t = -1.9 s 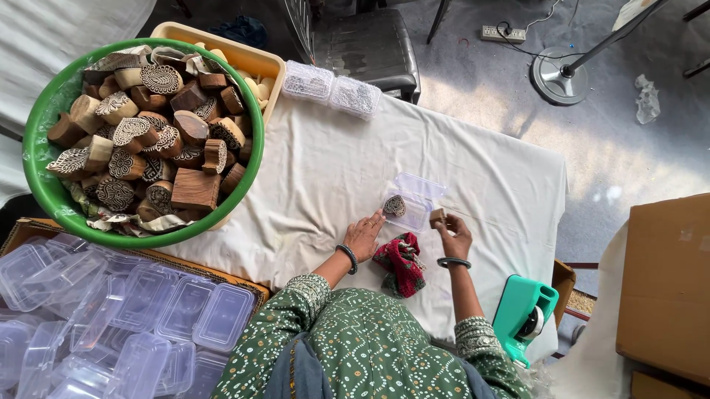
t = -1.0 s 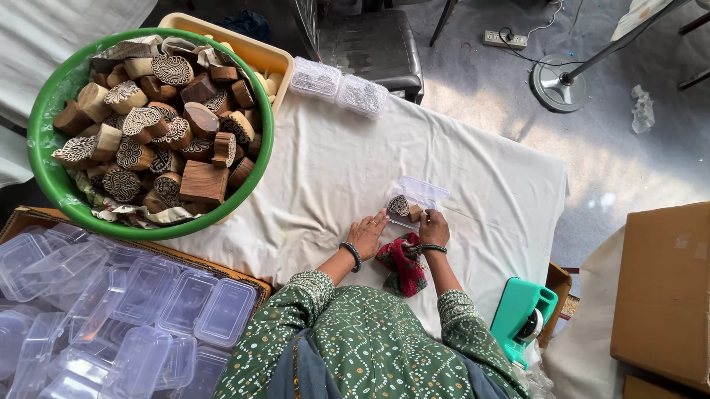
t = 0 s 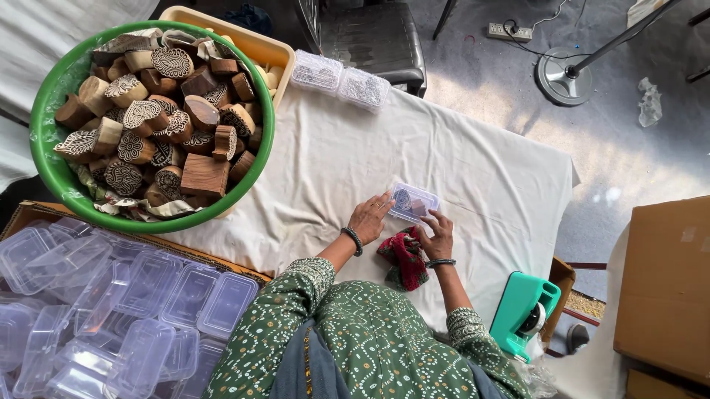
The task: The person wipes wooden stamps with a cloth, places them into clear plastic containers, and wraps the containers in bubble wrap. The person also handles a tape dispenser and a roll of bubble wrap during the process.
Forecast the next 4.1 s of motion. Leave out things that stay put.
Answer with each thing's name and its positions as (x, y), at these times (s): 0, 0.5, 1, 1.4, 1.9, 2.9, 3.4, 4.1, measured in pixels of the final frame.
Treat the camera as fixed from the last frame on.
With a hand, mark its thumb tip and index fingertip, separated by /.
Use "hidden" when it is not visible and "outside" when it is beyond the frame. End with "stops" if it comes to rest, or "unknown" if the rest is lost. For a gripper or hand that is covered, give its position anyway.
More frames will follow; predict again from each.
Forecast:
sheet of bubble wrap: hidden hidden hidden hidden hidden hidden (490, 388) (470, 300)
left hand: (381, 223)/(393, 201) (393, 210)/(395, 205) (392, 210)/(395, 199) (394, 211)/(396, 202) (395, 210)/(397, 202) (387, 208)/(388, 193) (430, 259)/(432, 238) (464, 295)/(464, 291)
right hand: (417, 227)/(421, 217) (417, 230)/(420, 216) (418, 231)/(419, 215) (420, 232)/(420, 215) (421, 233)/(420, 214) (443, 305)/(442, 304) (477, 386)/(497, 391) (458, 306)/(471, 294)

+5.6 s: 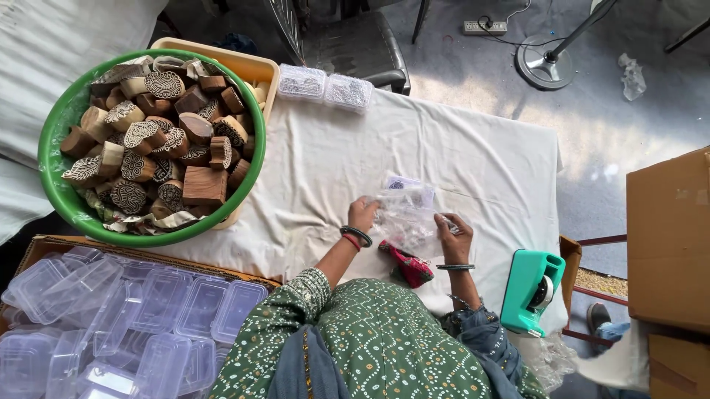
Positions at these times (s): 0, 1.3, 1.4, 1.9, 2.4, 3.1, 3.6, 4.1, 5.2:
sheet of bubble wrap: (404, 218) (393, 225) (390, 227) (391, 223) (400, 230) (404, 212) (367, 225) (400, 217) (404, 204)
left hand: (383, 204)/(380, 201) (402, 200)/(398, 201) (403, 198)/(398, 197) (377, 186)/(381, 193) (407, 214)/(399, 191) (357, 184)/(365, 185) (384, 178)/(383, 181) (380, 230)/(377, 215) (362, 209)/(373, 202)
right hand: (434, 217)/(434, 217) (422, 208)/(440, 196) (414, 209)/(432, 199) (420, 207)/(418, 198) (424, 205)/(418, 199) (456, 205)/(454, 200) (400, 216)/(420, 194) (433, 195)/(438, 190) (446, 225)/(439, 221)

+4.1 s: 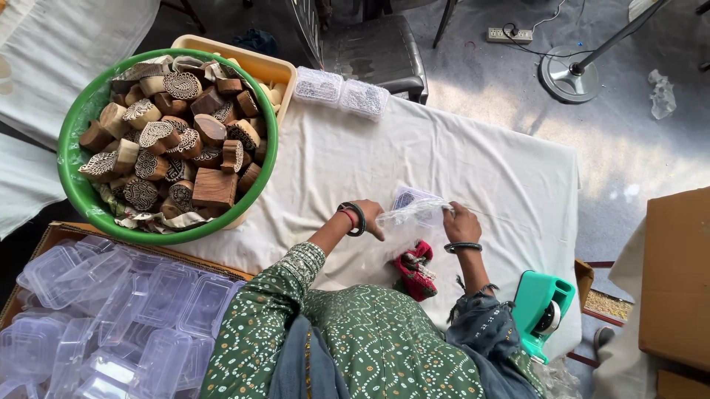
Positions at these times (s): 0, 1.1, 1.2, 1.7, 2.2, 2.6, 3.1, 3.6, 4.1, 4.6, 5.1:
sheet of bubble wrap: (408, 225) (413, 211) (408, 216) (415, 225) (413, 222) (415, 204) (409, 201) (407, 200) (408, 203) (411, 204) (396, 204)
left hand: (388, 237)/(385, 221) (371, 214)/(382, 207) (367, 222)/(380, 213) (386, 211)/(401, 200) (391, 202)/(413, 187) (375, 207)/(394, 177) (362, 214)/(370, 181) (364, 215)/(367, 190) (362, 191)/(357, 191) (398, 189)/(396, 185) (405, 200)/(414, 189)
right hand: (444, 205)/(449, 200) (455, 235)/(447, 230) (453, 244)/(443, 237) (442, 214)/(451, 219) (424, 213)/(423, 212) (441, 179)/(441, 171) (431, 182)/(434, 173) (450, 175)/(449, 175) (418, 193)/(438, 175) (409, 207)/(438, 174) (410, 220)/(433, 178)

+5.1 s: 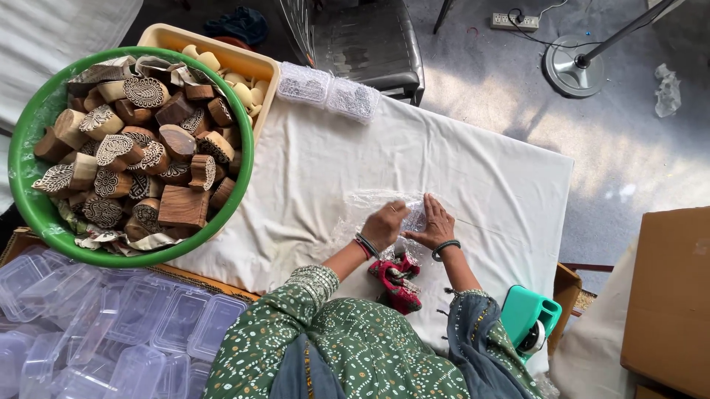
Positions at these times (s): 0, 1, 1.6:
sheet of bubble wrap: (386, 222) (391, 226) (404, 229)
left hand: (396, 219)/(406, 207) (399, 251)/(387, 208) (399, 254)/(388, 207)
right hand: (401, 238)/(427, 194) (429, 223)/(431, 206) (450, 222)/(462, 210)

